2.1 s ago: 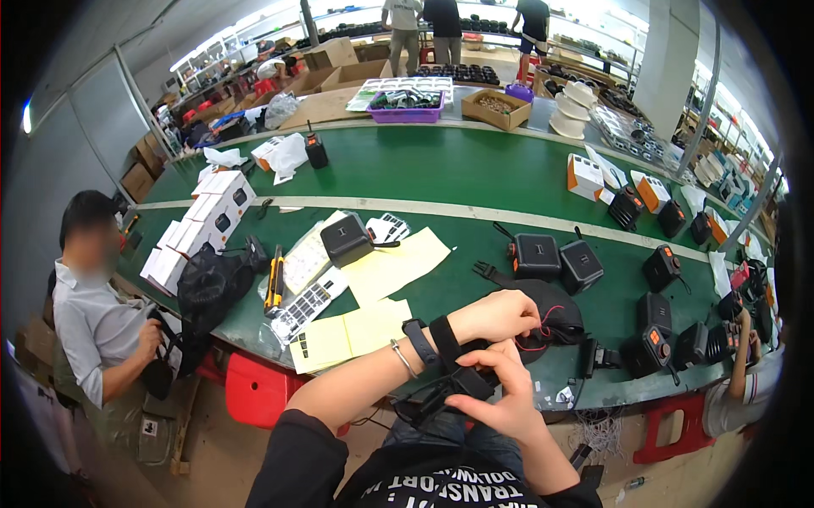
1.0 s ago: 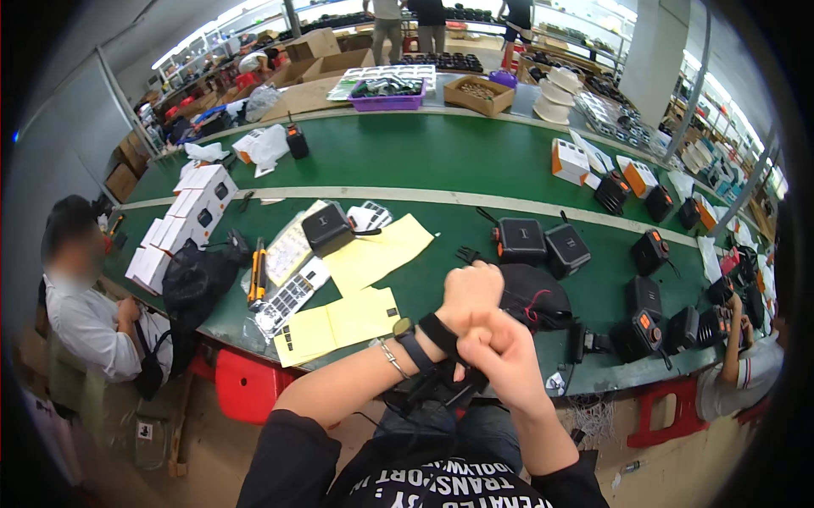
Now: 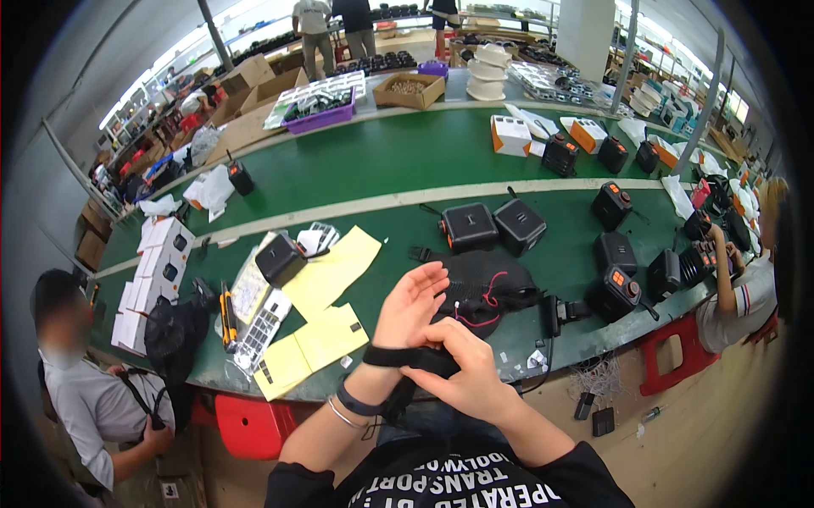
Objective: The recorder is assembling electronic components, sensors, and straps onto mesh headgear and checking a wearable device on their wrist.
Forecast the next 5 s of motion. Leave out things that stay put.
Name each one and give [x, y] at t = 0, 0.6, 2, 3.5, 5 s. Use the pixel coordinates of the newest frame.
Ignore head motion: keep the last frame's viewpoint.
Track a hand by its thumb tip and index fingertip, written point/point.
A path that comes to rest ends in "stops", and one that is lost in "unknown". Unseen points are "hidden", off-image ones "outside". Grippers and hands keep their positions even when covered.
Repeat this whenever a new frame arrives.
black wrist device with strap: [430, 363] [437, 382] [581, 295] [324, 416] [321, 423]
left hand: [436, 293]/[437, 264] [424, 369]/[434, 331] [379, 365]/[383, 357] [282, 460]/[296, 454] [301, 419]/[311, 427]
right hand: [409, 369]/[416, 338] [417, 391]/[423, 363] [598, 309]/[605, 286] [343, 429]/[328, 408] [332, 427]/[334, 407]

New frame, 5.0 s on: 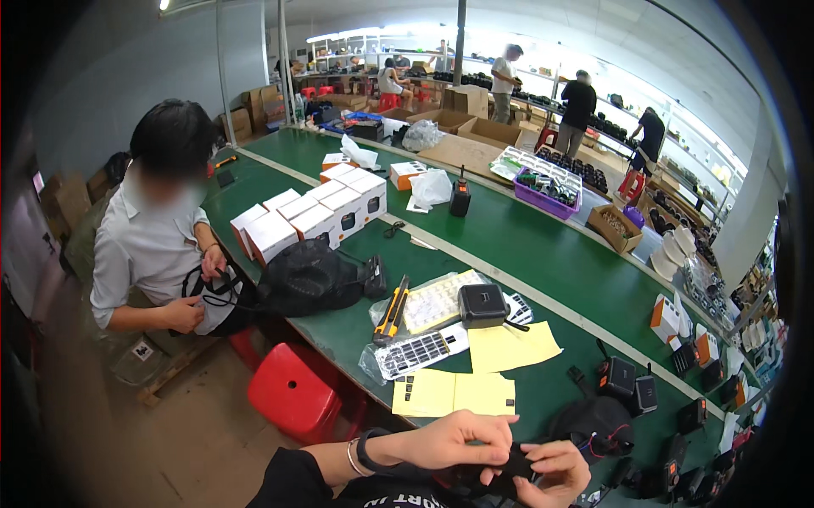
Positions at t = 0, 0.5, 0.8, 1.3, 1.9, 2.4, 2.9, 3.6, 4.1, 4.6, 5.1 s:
black wrist device with strap: [511, 467] [515, 395] [516, 406] [520, 419] [507, 387] [481, 410] [482, 401] [479, 423] [462, 414] [490, 400] [492, 396]
left hand: [500, 458]/[498, 467] [479, 358]/[459, 377] [492, 380]/[479, 393] [504, 399]/[494, 404] [485, 351]/[490, 353] [500, 380]/[512, 358] [491, 389]/[497, 321] [468, 413]/[446, 289] [534, 339]/[556, 317] [531, 335]/[540, 319] [521, 345]/[523, 327]
right hand: [512, 473]/[535, 459] [499, 408]/[526, 371] [496, 413]/[518, 379] [506, 431]/[528, 403] [503, 410]/[520, 387] [466, 426]/[489, 392] [454, 432]/[472, 401] [446, 467]/[443, 438] [437, 436]/[455, 419] [474, 405]/[500, 388] [486, 395]/[502, 384]

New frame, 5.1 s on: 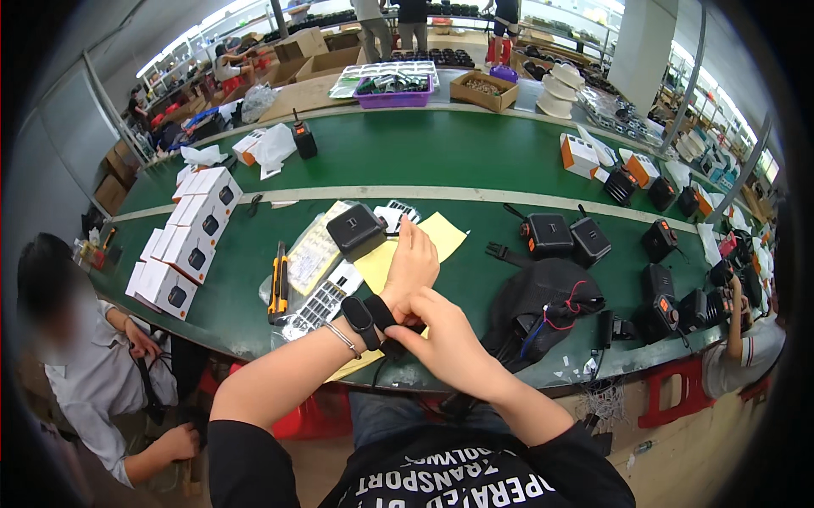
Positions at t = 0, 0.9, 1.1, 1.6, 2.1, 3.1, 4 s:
black wrist device with strap: [399, 330] [407, 335] [412, 344] [410, 360] [389, 307] [389, 373] [388, 402]
left hand: [422, 255]/[415, 236] [405, 277]/[399, 259] [412, 280]/[406, 261] [392, 275]/[395, 264] [409, 258]/[400, 247] [450, 303]/[448, 299] [489, 402]/[484, 397]
right hand: [393, 332]/[404, 313] [377, 291]/[375, 286] [375, 298]/[378, 279] [365, 305]/[348, 285] [388, 315]/[395, 292] [393, 388]/[364, 363] [402, 412]/[385, 416]

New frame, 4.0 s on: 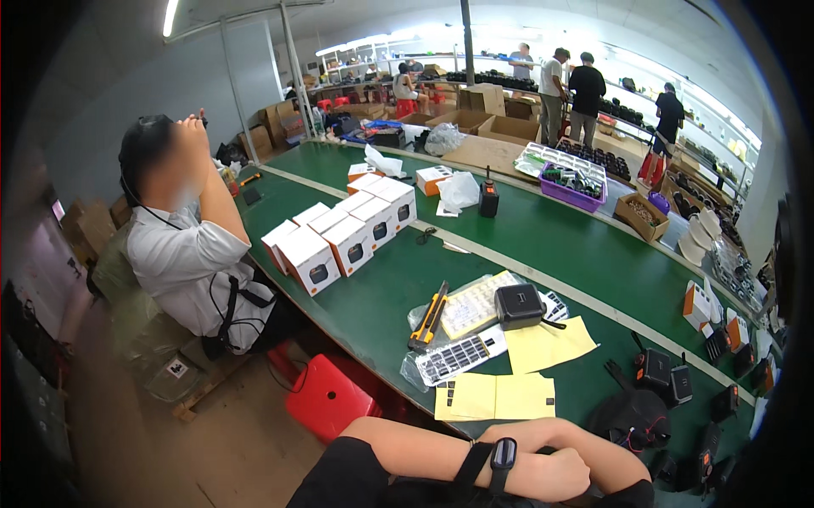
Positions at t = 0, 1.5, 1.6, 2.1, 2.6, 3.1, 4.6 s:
black wrist device with strap: [481, 455] [497, 466] [493, 469] [477, 474] [483, 479] [454, 481] [508, 407]
left hand: [548, 487]/[545, 482] outside/[539, 502] outside/[538, 506] outside/[550, 503] outside outside [591, 322]/[594, 326]
right hand: [489, 468]/[470, 466] [519, 464]/[504, 457] [515, 467]/[500, 459] [494, 477]/[481, 462] [505, 473]/[498, 465] [465, 463]/[455, 449] [507, 412]/[511, 403]

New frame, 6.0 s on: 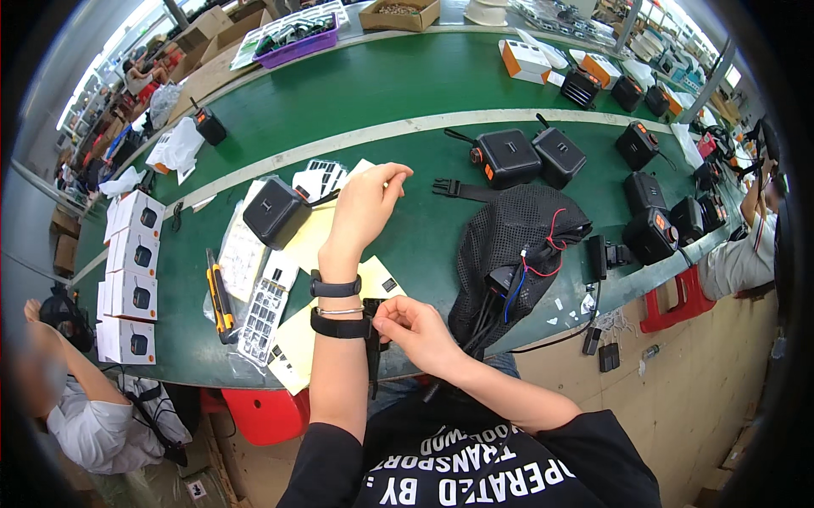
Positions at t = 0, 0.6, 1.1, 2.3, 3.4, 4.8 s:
black wrist device with strap: [374, 324] [402, 318] [413, 315] [433, 320] [402, 332] [425, 323]
left hand: [400, 177]/[405, 174] [432, 203]/[430, 204] [439, 192]/[433, 196] [447, 197]/[444, 200] [436, 206]/[435, 195] [441, 212]/[439, 208]
right hand: [377, 321]/[378, 322] [403, 309]/[410, 306] [413, 315]/[414, 310] [433, 311]/[439, 314] [389, 287]/[375, 281] [438, 326]/[439, 319]

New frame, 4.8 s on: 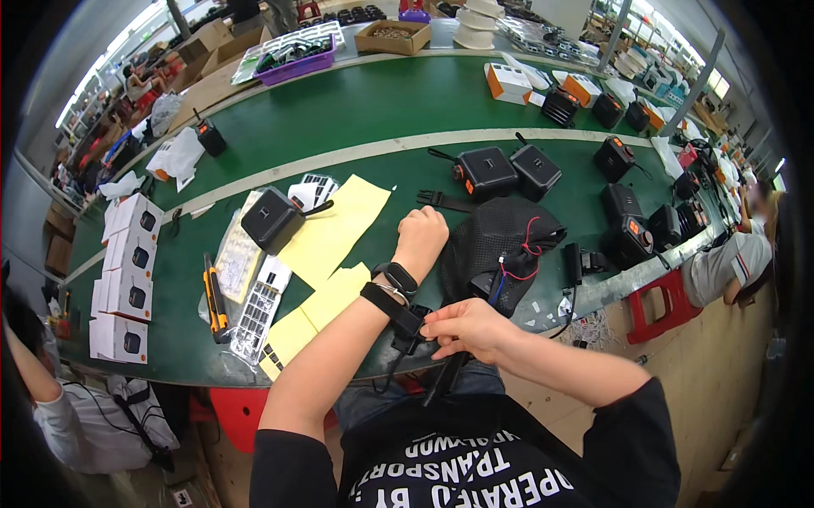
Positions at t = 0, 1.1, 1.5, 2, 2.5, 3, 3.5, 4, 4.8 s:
black wrist device with strap: [410, 325] [386, 317] [397, 331] [403, 337] [372, 352] [340, 358] [342, 373] [325, 382] hidden
left hand: [425, 225]/[423, 222] [444, 169]/[438, 172] [436, 204]/[435, 201] [453, 234]/[450, 230] [465, 264]/[459, 251] [371, 159]/[368, 157] [142, 187]/[177, 148] [243, 164]/[231, 160] [379, 314]/[391, 321]
right hand: [421, 327]/[422, 322] [400, 315]/[392, 315] [416, 332]/[409, 322] [418, 350]/[399, 338] [363, 339]/[361, 321] [433, 376]/[451, 315] [323, 412]/[324, 368] [341, 429]/[341, 327] [582, 302]/[589, 298]

